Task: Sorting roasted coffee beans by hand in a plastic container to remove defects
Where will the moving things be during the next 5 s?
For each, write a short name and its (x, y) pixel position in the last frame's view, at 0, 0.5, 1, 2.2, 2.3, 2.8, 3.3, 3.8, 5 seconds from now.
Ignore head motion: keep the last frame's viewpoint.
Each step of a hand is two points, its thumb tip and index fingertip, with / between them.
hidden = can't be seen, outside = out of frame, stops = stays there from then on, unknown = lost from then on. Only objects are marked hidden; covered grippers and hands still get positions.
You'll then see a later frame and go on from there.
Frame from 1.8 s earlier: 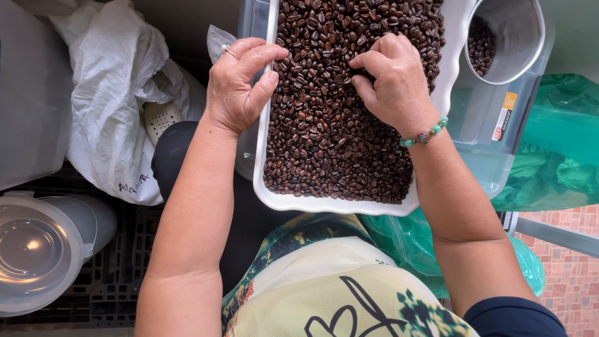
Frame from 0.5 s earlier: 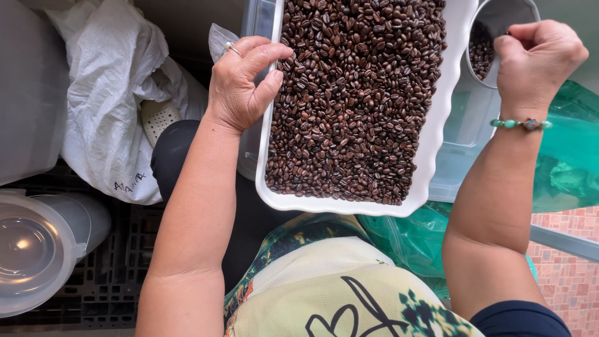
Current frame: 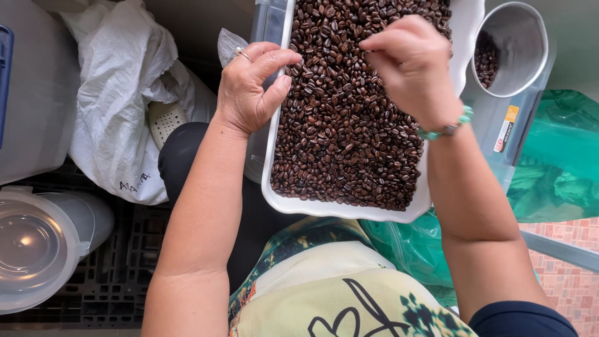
right hand: (369, 48)/(365, 44) (336, 51)/(331, 41) (493, 34)/(484, 40) (363, 24)/(357, 25) (356, 8)/(350, 5) (346, 12)/(344, 9) (408, 10)/(406, 12) (524, 47)/(519, 38) (355, 40)/(344, 10)

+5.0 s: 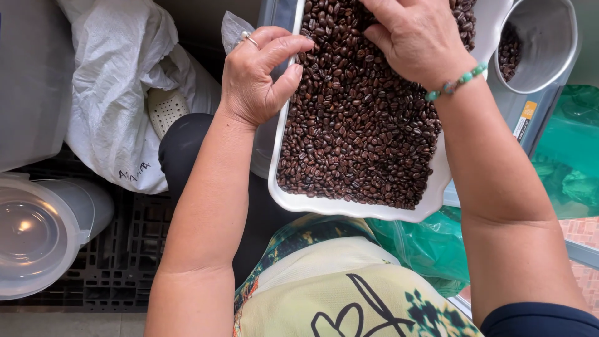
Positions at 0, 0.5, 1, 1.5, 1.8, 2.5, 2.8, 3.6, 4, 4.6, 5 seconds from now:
right hand: (371, 29)/outside (340, 98)/(331, 98) (325, 120)/(311, 120) (380, 56)/(376, 53) (327, 96)/(308, 96) (318, 131)/(315, 133) (358, 59)/(356, 60) (332, 72)/(331, 66) (325, 72)/(323, 63) (363, 54)/(352, 53) (391, 155)/(387, 146)

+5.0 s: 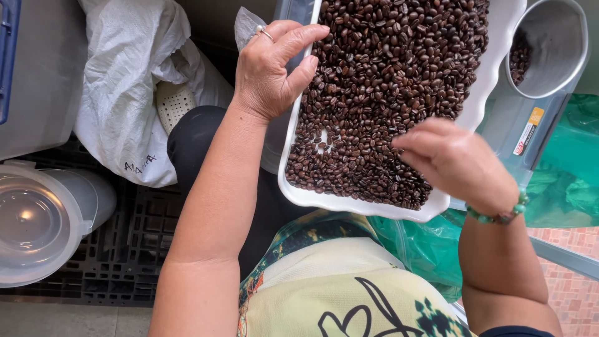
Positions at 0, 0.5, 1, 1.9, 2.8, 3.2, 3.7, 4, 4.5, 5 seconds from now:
left hand: (311, 56)/(324, 32) (311, 57)/(323, 32) (311, 58)/(323, 32) (312, 55)/(322, 31) (378, 123)/(413, 108) (361, 98)/(389, 86) (332, 69)/(357, 69) (342, 63)/(361, 62) (328, 58)/(353, 51) (339, 60)/(340, 65)
right hand: (399, 154)/(395, 145) (386, 169)/(374, 157) (405, 118)/(397, 109) (457, 79)/(461, 56) (454, 89)/(451, 77) (453, 91)/(451, 72) (432, 100)/(436, 79) (404, 118)/(408, 91) (382, 123)/(376, 110) (397, 82)/(388, 77)

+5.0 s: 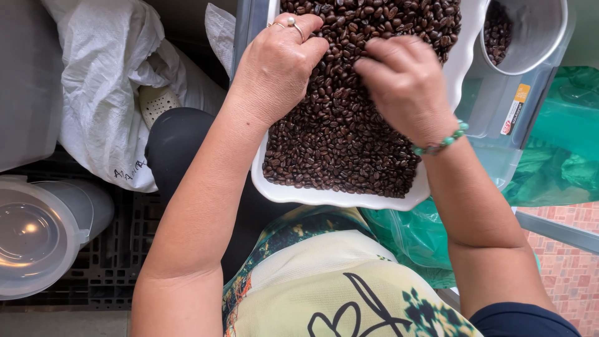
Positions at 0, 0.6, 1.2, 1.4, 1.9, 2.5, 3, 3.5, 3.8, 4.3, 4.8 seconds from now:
left hand: (306, 50)/(307, 55) (315, 49)/(318, 56) (360, 156)/(353, 161) (353, 138)/(347, 144) (336, 90)/(351, 85) (339, 87)/(360, 68) (338, 83)/(358, 66) (336, 75)/(357, 59) (340, 63)/(355, 54) (338, 61)/(354, 54) (336, 59)/(355, 52)
right hand: (368, 68)/(358, 64) (396, 76)/(391, 54) (396, 79)/(391, 61) (398, 78)/(391, 60) (412, 96)/(406, 80) (376, 159)/(359, 150) (341, 124)/(338, 113) (358, 127)/(351, 122) (356, 147)/(344, 147) (375, 88)/(365, 88) (364, 166)/(355, 167)

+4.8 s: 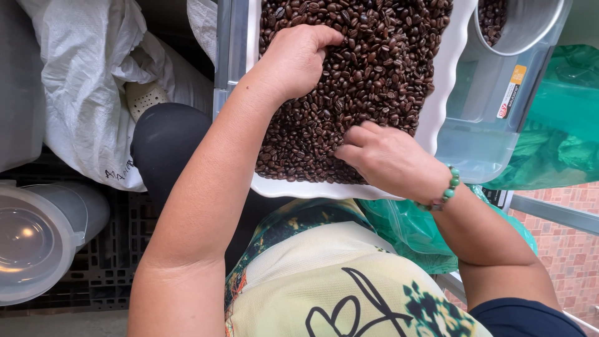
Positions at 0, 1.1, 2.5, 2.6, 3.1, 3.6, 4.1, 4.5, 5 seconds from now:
left hand: (324, 47)/(344, 38) (320, 53)/(337, 38) (314, 70)/(346, 45) (313, 72)/(345, 47) (340, 194)/(334, 153) (326, 203)/(331, 154) (320, 202)/(330, 149) (322, 200)/(330, 144) (322, 196)/(326, 151)
right hand: (357, 157)/(348, 158) (396, 85)/(391, 57) (398, 66)/(390, 44) (397, 64)/(390, 43) (394, 60)/(388, 43) (386, 68)/(380, 61) (385, 77)/(379, 63) (390, 98)/(384, 94) (372, 96)/(365, 90)

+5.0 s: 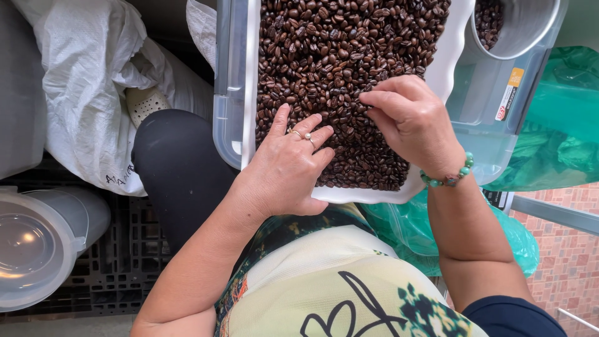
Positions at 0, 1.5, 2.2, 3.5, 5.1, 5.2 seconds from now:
left hand: (322, 201)/(326, 156) (324, 206)/(325, 149) (325, 207)/(327, 144) stops
right hand: (371, 102)/(364, 97) (353, 146)/(342, 135) (395, 86)/(382, 66) (388, 135)/(376, 126) unknown

